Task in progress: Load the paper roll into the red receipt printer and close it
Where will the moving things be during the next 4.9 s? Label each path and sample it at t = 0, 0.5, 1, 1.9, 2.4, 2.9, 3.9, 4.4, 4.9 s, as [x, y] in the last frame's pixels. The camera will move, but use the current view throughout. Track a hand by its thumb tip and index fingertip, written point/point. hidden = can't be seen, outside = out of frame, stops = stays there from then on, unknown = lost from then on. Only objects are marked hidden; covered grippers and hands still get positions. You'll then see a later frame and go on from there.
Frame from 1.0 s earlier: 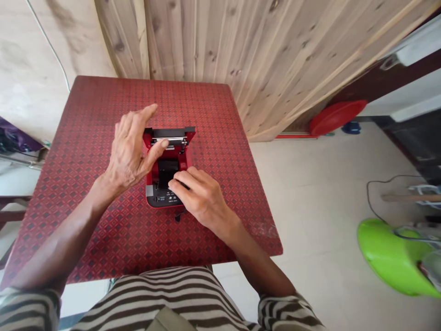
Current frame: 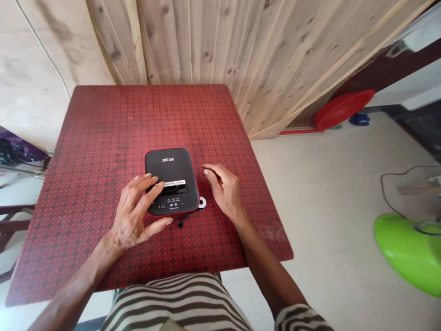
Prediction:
black paper roll with white ends: hidden hidden hidden [168, 171] [167, 173] [202, 163] [200, 166] stops
black paper roll with white ends and a crumpled tail: [201, 202] [201, 202] [201, 202] [201, 202] [201, 202] [201, 202] [215, 202] [166, 174] [167, 178]
left hand: [170, 217]/[164, 187] [161, 212]/[156, 201] [164, 211]/[151, 196] [163, 213]/[153, 200] stops
right hand: [205, 170]/[199, 169] [199, 172]/[195, 173] [199, 173]/[195, 173] [168, 169]/[164, 170] [172, 176]/[168, 172] [197, 166]/[202, 160] [207, 209]/[206, 199] [171, 173]/[169, 176] [172, 171]/[168, 174]

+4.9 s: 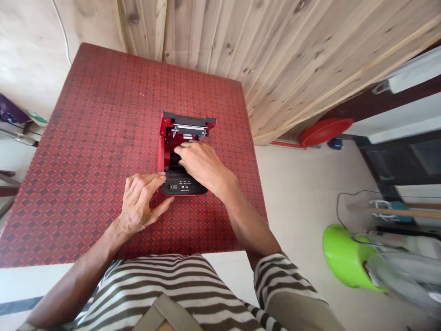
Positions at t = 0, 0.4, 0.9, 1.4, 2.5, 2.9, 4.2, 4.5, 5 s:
black paper roll with white ends and a crumpled tail: [178, 161] [179, 161] [182, 159] [186, 160] hidden hidden [182, 159] [178, 155] [197, 159]
left hand: [170, 195]/[168, 178] [170, 195]/[168, 179] [167, 165]/[172, 143] [187, 132]/[184, 101] [183, 198]/[190, 164] [169, 195]/[174, 179] [167, 194]/[172, 180] [167, 193]/[169, 179] [166, 194]/[168, 178]
right hand: [184, 155]/[177, 158] [181, 175]/[176, 179] [184, 162]/[182, 171] [197, 179]/[190, 182] [214, 180]/[211, 174] [214, 181]/[209, 182] [196, 159]/[187, 158] [177, 154]/[172, 153] [198, 165]/[196, 154]

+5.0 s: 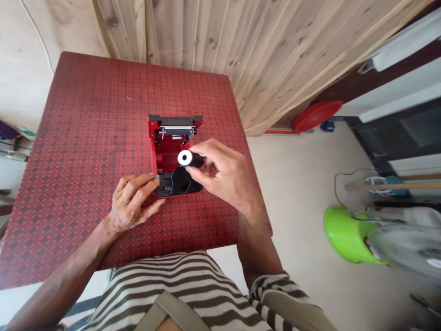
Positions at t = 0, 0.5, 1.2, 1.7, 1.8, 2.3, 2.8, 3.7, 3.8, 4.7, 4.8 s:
black paper roll with white ends: [204, 153] [204, 153] [202, 153] [183, 159] [173, 159] [171, 161] [177, 160] hidden hidden hidden hidden
black paper roll with white ends and a crumpled tail: [188, 159] [203, 184] stops
left hand: [162, 196]/[161, 182] [163, 196]/[163, 180] [163, 196]/[163, 179] [164, 197]/[163, 179] [164, 197]/[163, 180] [164, 196]/[163, 180] [166, 201]/[162, 168] [183, 206]/[184, 164] [183, 205]/[184, 164] [166, 202]/[163, 187] [167, 203]/[164, 187]
right hand: [190, 165]/[186, 155] [201, 189]/[200, 182] [197, 159]/[197, 149] [191, 162]/[181, 158] [183, 158]/[172, 159] [172, 152]/[169, 161] [181, 174]/[176, 177] [189, 180]/[181, 185] [188, 180]/[180, 183] [209, 160]/[205, 163] [209, 160]/[206, 162]

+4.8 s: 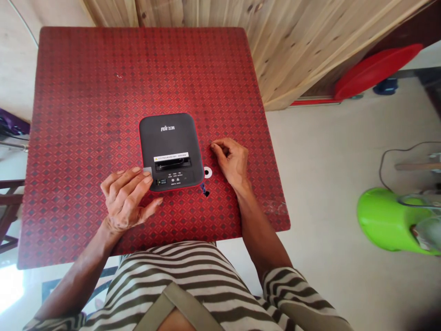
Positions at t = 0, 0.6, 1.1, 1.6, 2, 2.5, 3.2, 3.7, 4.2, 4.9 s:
red and black receipt printer with hinged lid: [171, 153] [171, 152] [167, 144] stops
black paper roll with white ends: hidden hidden [168, 148] [167, 143] [202, 121] [206, 137] stops
black paper roll with white ends and a crumpled tail: [207, 173] [207, 173] [207, 173] [207, 173] [207, 173] [207, 173] [222, 168] [164, 144] [167, 150] [164, 152]
right hand: [213, 145]/[209, 148] [213, 145]/[210, 149] [208, 138]/[202, 139] [166, 140]/[162, 146] [194, 135]/[197, 120] [199, 145]/[201, 136] [211, 176]/[211, 167] [175, 148]/[167, 147] [169, 143]/[166, 150] [170, 171]/[163, 172]

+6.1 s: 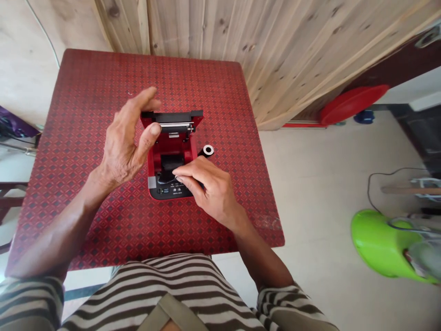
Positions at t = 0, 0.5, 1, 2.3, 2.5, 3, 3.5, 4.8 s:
black paper roll with white ends and a crumpled tail: [172, 164] hidden hidden hidden [172, 169] [172, 169] [170, 156] [204, 193]
left hand: [157, 127]/[151, 91] [166, 191]/[176, 167] [174, 203]/[178, 170] [167, 201]/[153, 182] [166, 199]/[153, 181] [161, 199]/[155, 186] stops
right hand: [179, 176]/[172, 178] [186, 188]/[174, 189] [190, 189]/[177, 186] [200, 187]/[200, 196] [199, 187]/[200, 195] [184, 161]/[176, 163] [171, 153]/[166, 156] [225, 172]/[222, 167]

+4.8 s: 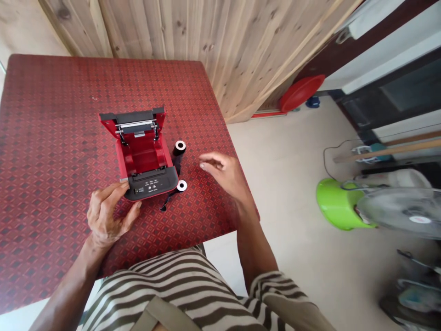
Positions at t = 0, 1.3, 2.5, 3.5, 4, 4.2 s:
red and black receipt printer with hinged lid: [143, 157] [143, 157] [146, 159] [148, 165] stops
black paper roll with white ends: [179, 150] [147, 160] [146, 163] hidden hidden hidden
left hand: [140, 199]/[128, 186] [140, 201]/[127, 185] [135, 143]/[124, 106] [154, 199]/[147, 171] [141, 199]/[133, 190] [141, 200]/[132, 190]
right hand: [200, 165]/[196, 161] [143, 154]/[143, 159] [152, 191]/[148, 180] [179, 153]/[174, 150] [170, 140]/[154, 143] [170, 139]/[155, 144]

